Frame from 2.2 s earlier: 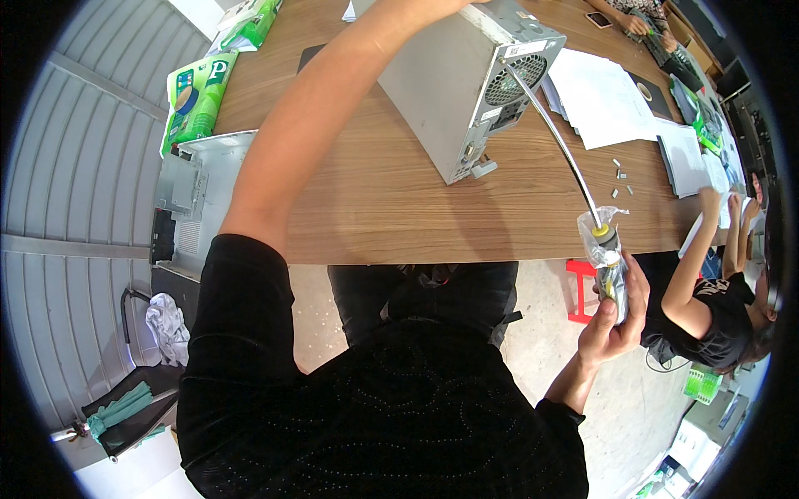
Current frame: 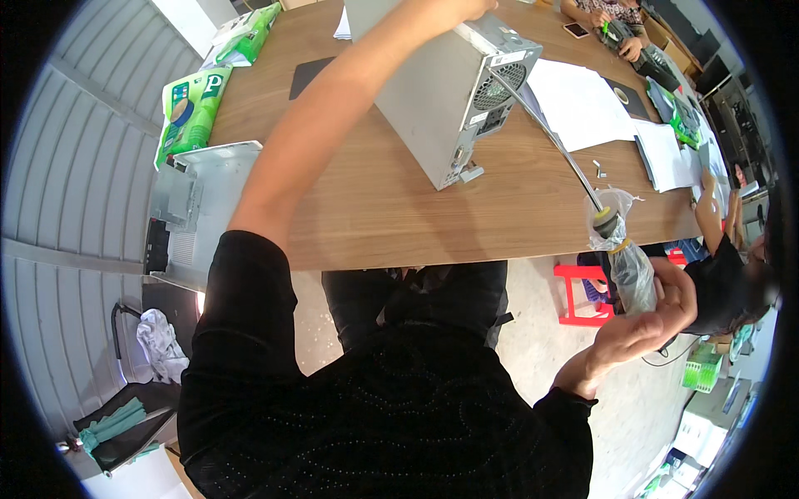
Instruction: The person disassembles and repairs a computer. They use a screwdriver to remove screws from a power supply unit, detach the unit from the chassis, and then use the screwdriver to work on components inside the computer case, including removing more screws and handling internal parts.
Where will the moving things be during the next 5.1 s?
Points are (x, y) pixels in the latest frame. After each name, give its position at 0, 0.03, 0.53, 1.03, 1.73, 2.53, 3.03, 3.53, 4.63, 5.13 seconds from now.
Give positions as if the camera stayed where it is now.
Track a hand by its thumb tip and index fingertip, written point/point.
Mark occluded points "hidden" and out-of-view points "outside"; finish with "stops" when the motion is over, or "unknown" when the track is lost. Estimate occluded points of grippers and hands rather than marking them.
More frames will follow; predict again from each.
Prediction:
long screwdriver with plastic-wrapped handle: (608, 226) (609, 225) (600, 243) (601, 234) (609, 225) (598, 232) (603, 231) (613, 224) (621, 219) (610, 227)
right hand: (661, 323)/(660, 272) (663, 321)/(664, 273) (603, 322)/(644, 309) (608, 322)/(651, 308) (640, 321)/(662, 267) (620, 321)/(646, 276) (626, 312)/(650, 279) (638, 308)/(658, 279) (644, 308)/(660, 278) (625, 318)/(673, 284)

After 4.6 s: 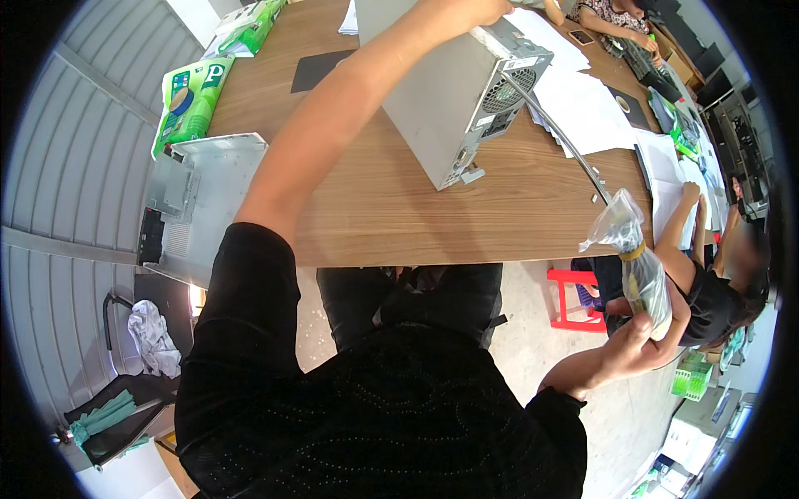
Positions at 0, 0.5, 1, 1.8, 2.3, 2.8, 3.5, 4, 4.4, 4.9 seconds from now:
long screwdriver with plastic-wrapped handle: (622, 228) (612, 236) (612, 230) (591, 243) (600, 236) (594, 238) (592, 238) (581, 245) (588, 238) (562, 241)
right hand: (641, 316)/(657, 287) (623, 324)/(669, 294) (619, 321)/(671, 288) (588, 296)/(611, 305) (610, 317)/(638, 291) (594, 327)/(638, 308) (589, 342)/(631, 300) (564, 302)/(611, 304) (611, 293)/(625, 269) (545, 307)/(590, 274)

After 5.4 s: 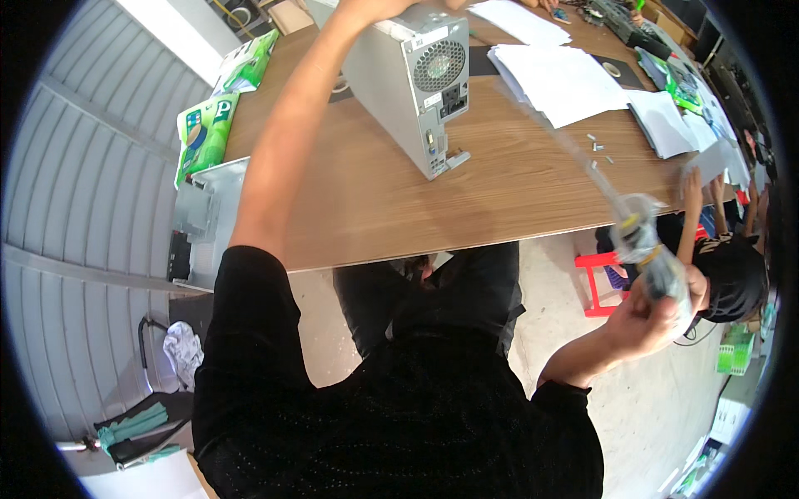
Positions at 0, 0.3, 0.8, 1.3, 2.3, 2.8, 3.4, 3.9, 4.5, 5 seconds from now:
long screwdriver with plastic-wrapped handle: (635, 235) (588, 224) (399, 197) (440, 203) (381, 203) (396, 197) (424, 210) (445, 220) (449, 210) (453, 210)
grey desktop computer chassis: (402, 81) (358, 105) (349, 170) (382, 157) (391, 145) (385, 155) (382, 177) (374, 179) (374, 182) (376, 187)
left hand: outside (331, 22)/(318, 34) (264, 143)/(264, 151) (317, 161)/(318, 171) (373, 129)/(369, 130) (385, 126)/(371, 129) (404, 145)/(398, 134) (408, 146)/(402, 138) (398, 183)/(410, 132) (407, 169)/(409, 137)
right hand: (658, 284)/(672, 251) (622, 219)/(620, 199) (382, 187)/(382, 165) (422, 169)/(420, 150) (385, 216)/(401, 168) (393, 209)/(412, 164) (410, 167)/(412, 137) (415, 167)/(417, 142) (429, 166)/(425, 144) (434, 165)/(428, 146)

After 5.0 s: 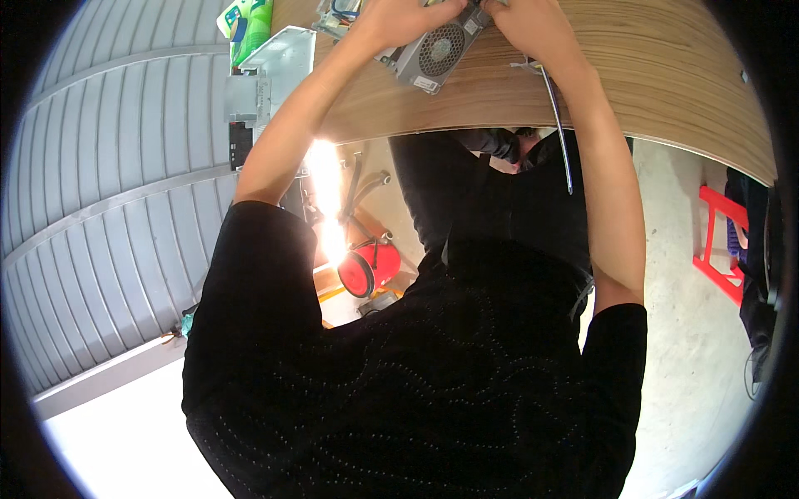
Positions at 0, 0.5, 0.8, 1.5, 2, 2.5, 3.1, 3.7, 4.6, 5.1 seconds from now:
long screwdriver with plastic-wrapped handle: (539, 67) (540, 70) (541, 72) (532, 78) (531, 77) (516, 97) (516, 102) (519, 101) (509, 108) (510, 109)
grey desktop computer chassis: (418, 35) (413, 28) outside outside outside (418, 3) outside outside stops
white plastic insulating sheet: (338, 22) (338, 22) (338, 22) (338, 22) (338, 22) (338, 22) (338, 22) (338, 22) (359, 5) (366, 6)
left hand: (458, 7)/outside outside (380, 61)/(340, 28) (397, 81)/(348, 29) (392, 70)/(341, 33) (361, 78)/(328, 47) (325, 53)/(321, 37) (352, 13)/outside (392, 18)/outside (396, 18)/outside
right hand: (500, 1)/outside (487, 7)/outside (494, 11)/outside (476, 24)/outside (477, 27)/outside (459, 52)/(434, 13) (463, 56)/(439, 13) (467, 55)/(444, 13) (458, 60)/(433, 18) (458, 62)/(433, 18)

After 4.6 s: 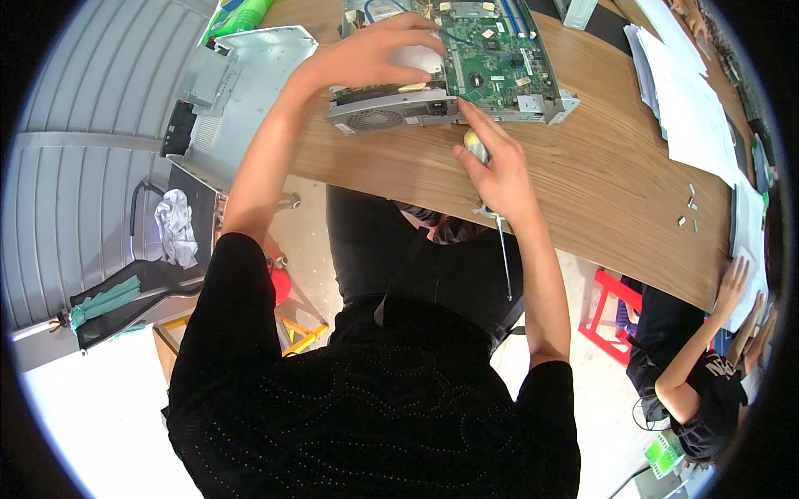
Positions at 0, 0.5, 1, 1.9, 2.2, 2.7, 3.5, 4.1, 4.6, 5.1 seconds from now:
white plastic insulating sheet: (415, 59) (417, 61) (414, 64) (415, 61) (405, 64) (383, 71) (413, 64) (412, 58) (403, 62) (393, 64)
left hand: (424, 81)/(441, 54) (426, 82)/(441, 57) (423, 81)/(444, 55) (426, 78)/(437, 37) (424, 60)/(434, 33) (428, 49)/(434, 40) (432, 58)/(447, 19) (407, 63)/(415, 30) (397, 83)/(401, 48) (384, 102)/(381, 71)
right hand: (461, 149)/(462, 102) (461, 151)/(462, 102) (461, 151)/(462, 103) (460, 154)/(462, 102) (458, 155)/(460, 102) (458, 156)/(461, 103) (461, 152)/(464, 105) (481, 147)/(485, 107) (484, 150)/(486, 116) (483, 149)/(483, 119)

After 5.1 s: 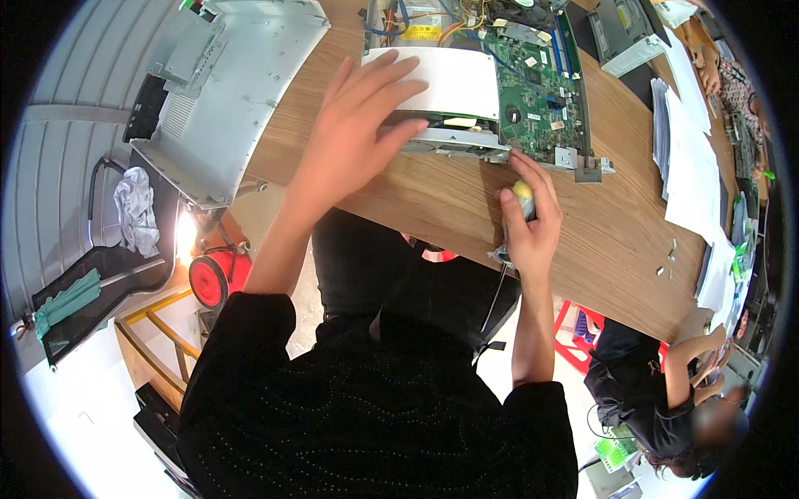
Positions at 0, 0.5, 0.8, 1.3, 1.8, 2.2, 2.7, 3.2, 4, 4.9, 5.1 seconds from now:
long screwdriver with plastic-wrapped handle: (509, 247) (507, 250) (509, 248) (575, 263) (614, 226) (570, 184) (552, 163) (578, 156) (710, 181) (638, 85) (643, 92)
white plastic insulating sheet: (437, 81) (454, 69) (453, 43) (389, 17) (426, 77) (426, 77) (436, 84) (437, 80) (454, 32) (445, 50) (446, 52)
left hand: (416, 124)/(421, 87) (442, 94)/(445, 59) (434, 62)/(433, 37) (371, 21)/outside (369, 47)/(376, 21) (375, 92)/(365, 61) (390, 98)/(380, 68) (401, 84)/(376, 42) (459, 66)/(477, 17) (461, 81)/(472, 25) (464, 85)/(477, 27)
right hand: (507, 191)/(514, 161) (508, 188)/(516, 158) (515, 186)/(530, 151) (572, 217)/(576, 191) (603, 184)/(608, 129) (537, 121)/(534, 113) (513, 108)/(525, 121) (533, 78)/(532, 94) (749, 166)/(749, 143) unknown

